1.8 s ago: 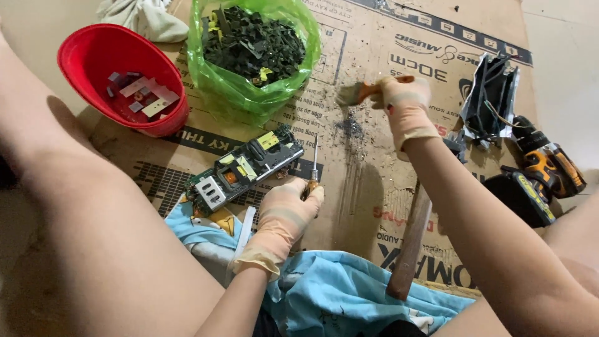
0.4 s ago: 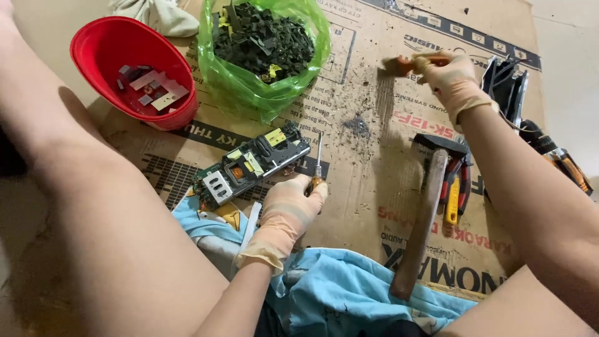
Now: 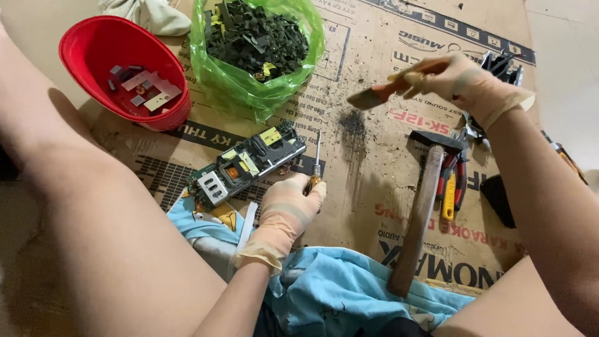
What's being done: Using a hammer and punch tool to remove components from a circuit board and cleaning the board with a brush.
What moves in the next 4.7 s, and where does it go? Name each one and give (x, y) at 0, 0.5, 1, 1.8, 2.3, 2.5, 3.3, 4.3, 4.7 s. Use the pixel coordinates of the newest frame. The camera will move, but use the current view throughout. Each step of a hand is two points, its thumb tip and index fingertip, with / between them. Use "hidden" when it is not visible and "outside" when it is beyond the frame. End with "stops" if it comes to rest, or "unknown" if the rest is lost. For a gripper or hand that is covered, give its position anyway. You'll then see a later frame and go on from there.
paintbrush with orange handle: (391, 87) (377, 47) (386, 77) (373, 105) (341, 110) (376, 96) (366, 122) (396, 130) (380, 191)
right hand: (408, 85)/(398, 75) (382, 50)/(378, 40) (400, 78)/(390, 67) (381, 101)/(376, 97) (349, 92)/(349, 93) (388, 83)/(388, 85) (376, 105)/(374, 106) (407, 118)/(404, 119) (394, 172)/(379, 172)

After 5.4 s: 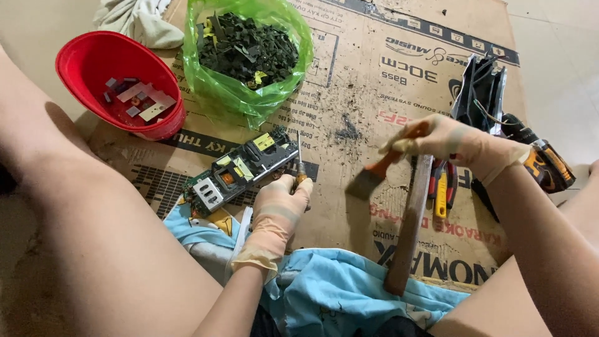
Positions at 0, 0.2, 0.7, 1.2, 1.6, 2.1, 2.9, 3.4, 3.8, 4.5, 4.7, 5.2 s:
paintbrush with orange handle: (387, 161) (391, 134) (404, 123) (408, 121) (406, 118) (404, 109) (412, 96) (380, 118) (385, 123) (400, 104) (376, 90) (362, 101)
right hand: (398, 151)/(389, 147) (402, 119)/(400, 121) (414, 112)/(416, 121) (420, 109)/(418, 116) (408, 110)/(415, 110) (410, 99)/(414, 98) (411, 92)/(416, 86) (407, 119)/(407, 108) (401, 124)/(403, 112) (394, 108)/(397, 96) (374, 96)/(375, 82) (372, 104)/(361, 97)

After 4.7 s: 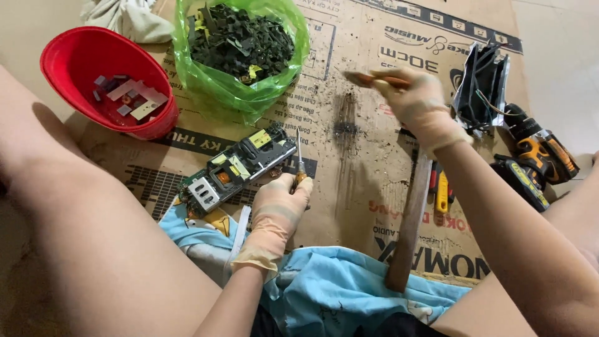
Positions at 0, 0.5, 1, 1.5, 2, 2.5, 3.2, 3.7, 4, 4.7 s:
paintbrush with orange handle: (376, 81) (362, 92) (332, 68) (335, 81) (333, 107) (339, 74) (362, 120) (349, 72) (352, 42) (377, 50)
screwdriver with amber handle: (300, 164) (300, 161) (287, 161) (292, 161) (292, 162) (294, 164) (298, 159) (298, 157) (302, 157) (293, 155)
left hand: (311, 182)/(304, 188) (304, 179)/(301, 191) (292, 178)/(288, 188) (297, 177)/(294, 187) (306, 179)/(297, 190) (306, 180)/(300, 192) (309, 176)/(303, 186) (306, 175)/(302, 183) (307, 175)/(303, 185) (299, 171)/(296, 181)
right hand: (374, 87)/(375, 71) (373, 95)/(361, 88) (353, 55)/(344, 58) (352, 70)/(346, 71) (342, 96)/(342, 94) (352, 69)/(356, 67) (369, 112)/(370, 111) (368, 64)/(366, 64) (369, 34)/(365, 38) (380, 52)/(377, 46)

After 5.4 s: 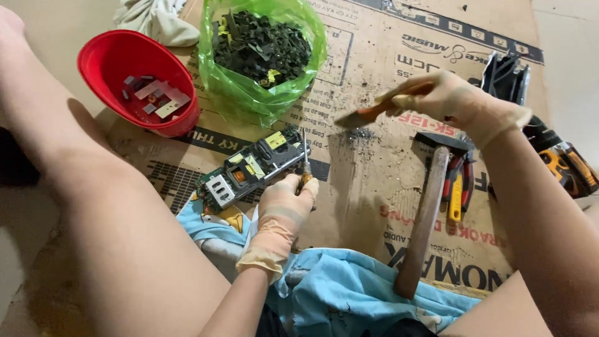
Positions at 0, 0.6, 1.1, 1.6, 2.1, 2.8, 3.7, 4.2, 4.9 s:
paintbrush with orange handle: (381, 108) (440, 136) (446, 149) (426, 124) (402, 123) (397, 124) (407, 122) (391, 130) (379, 121)
screwdriver with amber handle: (307, 166) (319, 165) (324, 159) (321, 158) (321, 158) stops
left hand: (312, 183)/(308, 189) (329, 184)/(321, 190) (333, 179)/(327, 185) (333, 177)/(325, 184) (332, 177)/(325, 186) (331, 180)/(325, 187) stops
right hand: (399, 104)/(387, 95) (438, 129)/(441, 128) (453, 138)/(452, 148) (435, 111)/(435, 114) (404, 115)/(407, 115) (398, 135)/(401, 119) (404, 126)/(406, 116) (395, 127)/(396, 118) (387, 126)/(385, 114)

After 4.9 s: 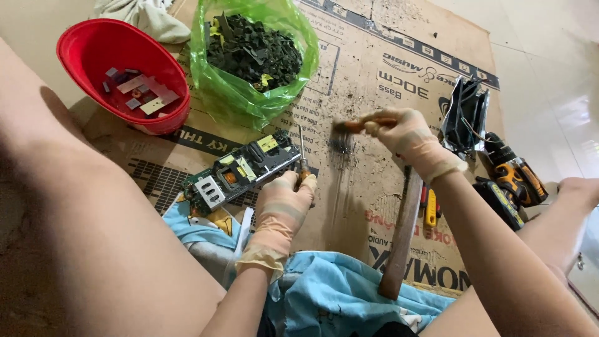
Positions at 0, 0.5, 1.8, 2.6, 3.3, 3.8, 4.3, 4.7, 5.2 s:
paintbrush with orange handle: (361, 125) (360, 111) (357, 114) (372, 122) (387, 126) (384, 144) (394, 174) (353, 158) (373, 132)
screwdriver with amber handle: (303, 162) (303, 161) (305, 161) (299, 164) (306, 114) (300, 122) stops
left hand: (314, 181)/(305, 188) (315, 180)/(306, 185) (317, 180)/(308, 186) (312, 182)/(301, 189) (307, 128)/(287, 128) (293, 146)/(276, 139) (314, 196)/(308, 183) (311, 183)/(306, 175) (303, 182)/(300, 177)
right hand: (369, 130)/(367, 119) (373, 103)/(377, 103) (368, 110)/(373, 110) (385, 119)/(382, 115) (388, 135)/(390, 122) (377, 153)/(380, 139) (386, 177)/(388, 163) (350, 173)/(363, 168) (375, 174)/(372, 162)

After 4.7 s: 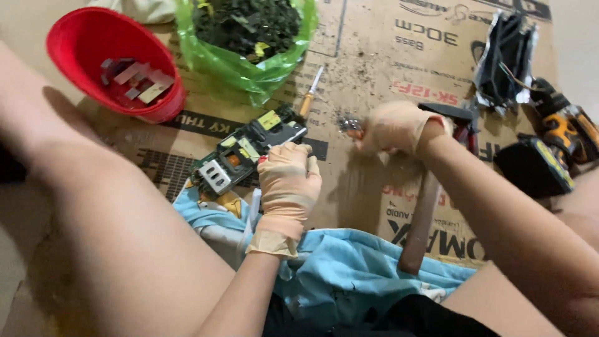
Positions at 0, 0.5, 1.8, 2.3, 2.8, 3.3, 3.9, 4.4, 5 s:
paintbrush with orange handle: (358, 134) (379, 103) (378, 145) stops
left hand: (314, 163)/(309, 155) (306, 162)/(303, 158) (312, 163)/(307, 167) (309, 164)/(303, 163) (304, 159)/(299, 162) (301, 159)/(297, 163) (289, 153)/(287, 155) (261, 145)/(264, 150) (266, 148)/(266, 146)
right hand: (354, 150)/(370, 144) (382, 149)/(379, 136) (376, 112)/(381, 107) (339, 116)/(354, 114) (335, 129)/(349, 128) (341, 132)/(350, 129) (288, 26)/(309, 32) (240, 4)/(259, 21) (250, 24)/(249, 28)

